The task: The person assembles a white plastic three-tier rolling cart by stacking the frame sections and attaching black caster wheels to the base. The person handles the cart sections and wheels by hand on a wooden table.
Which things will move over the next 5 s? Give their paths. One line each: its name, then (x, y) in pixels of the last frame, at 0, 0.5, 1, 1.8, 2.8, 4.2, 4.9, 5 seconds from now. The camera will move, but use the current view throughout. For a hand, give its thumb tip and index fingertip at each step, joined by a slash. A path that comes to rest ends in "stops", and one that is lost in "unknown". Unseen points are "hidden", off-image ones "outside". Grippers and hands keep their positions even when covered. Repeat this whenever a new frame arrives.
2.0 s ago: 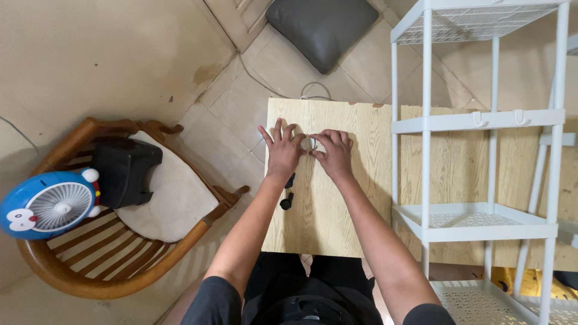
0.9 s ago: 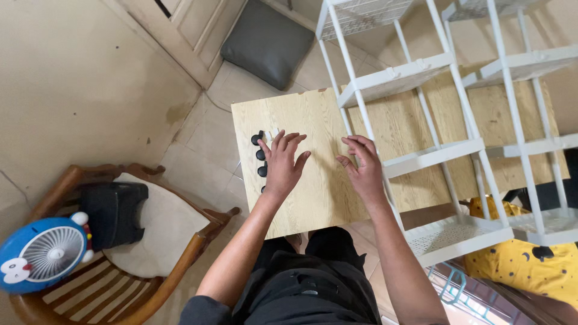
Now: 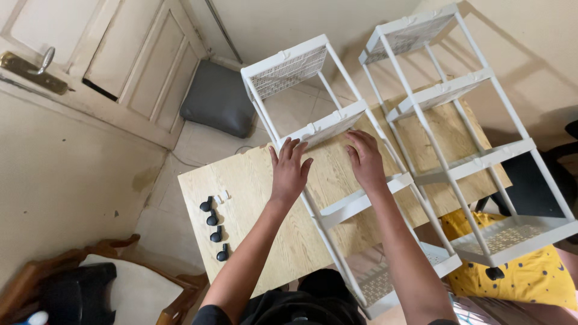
small white plastic hook: (313, 129) hidden hidden hidden (314, 118) hidden hidden (221, 198)
small white plastic hook: (340, 115) hidden hidden (342, 104) (334, 115) (231, 204) (229, 198) (229, 198)
left hand: (310, 160)/(304, 144) (318, 131)/(306, 115) (318, 129)/(313, 117) (320, 125)/(314, 118) (316, 125)/(312, 111) (227, 213)/(225, 203) (226, 213)/(220, 200) (226, 215)/(219, 203)
right hand: (346, 148)/(346, 135) (343, 121)/(341, 107) (341, 120)/(337, 110) (338, 111)/(339, 102) (330, 124)/(333, 108) (237, 214)/(231, 201) (233, 214)/(233, 192) (233, 217)/(234, 194)

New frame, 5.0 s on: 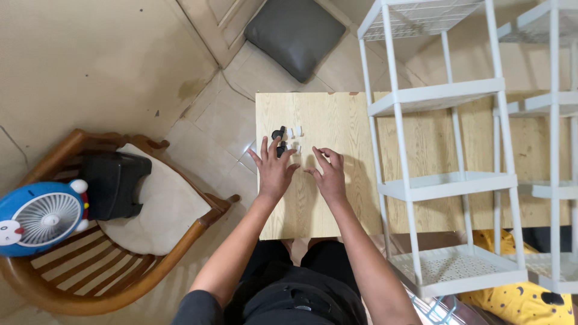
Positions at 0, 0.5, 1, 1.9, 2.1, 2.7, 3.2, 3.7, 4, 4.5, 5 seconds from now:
white plastic tiered cart frame: (441, 143) (441, 143) (441, 143) (443, 152) (439, 144) (420, 132) (401, 123) (413, 134) (414, 140) (428, 134) (436, 140)
left hand: (297, 167)/(293, 153) (332, 212)/(334, 201) (408, 264)/(408, 247) (419, 300)/(417, 285) (402, 289)/(400, 276) (374, 269)/(372, 257) (413, 272)/(410, 252) (432, 272)/(430, 255) (439, 270)/(426, 255) (479, 266)/(464, 248) (485, 261)/(476, 252)
right hand: (305, 170)/(313, 148) (361, 221)/(375, 200) (431, 274)/(446, 257) (511, 268)/(514, 254) (490, 261)/(491, 247) (468, 243)/(470, 228) (469, 226)/(456, 216) (464, 216)/(451, 215) (466, 214)/(456, 221) (468, 202)/(460, 217) (471, 197)/(465, 215)

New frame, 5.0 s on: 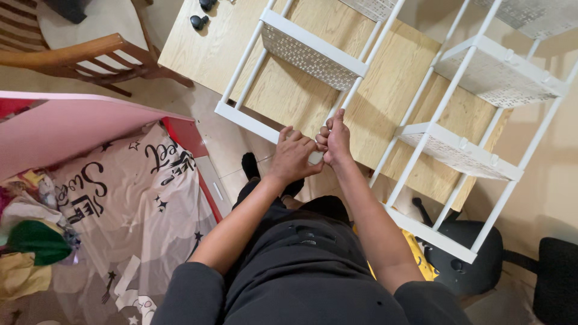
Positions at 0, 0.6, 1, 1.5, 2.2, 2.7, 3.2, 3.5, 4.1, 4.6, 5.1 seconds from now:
white plastic tiered cart frame: (332, 25) (330, 23) (331, 25) (319, 8) (318, 1) outside outside outside (355, 10) (360, 13) (366, 16)
left hand: (321, 163)/(318, 153) (323, 161)/(308, 155) (313, 155)/(309, 145) (220, 122)/(205, 104) (221, 119)/(225, 99) (212, 115)/(220, 96) (235, 113)/(244, 93) (264, 122)/(275, 102) (287, 137)/(296, 116) (321, 159)/(313, 135) (334, 156)/(314, 138)
right hand: (344, 109)/(333, 129) (347, 111)/(332, 128) (344, 123)/(334, 126) (319, 112)/(317, 108) (234, 78)/(251, 69) (236, 75)/(252, 60) (288, 74)/(295, 58) (325, 90)/(327, 71) (346, 108)/(342, 94) (354, 105)/(341, 105) (361, 100)/(345, 109)

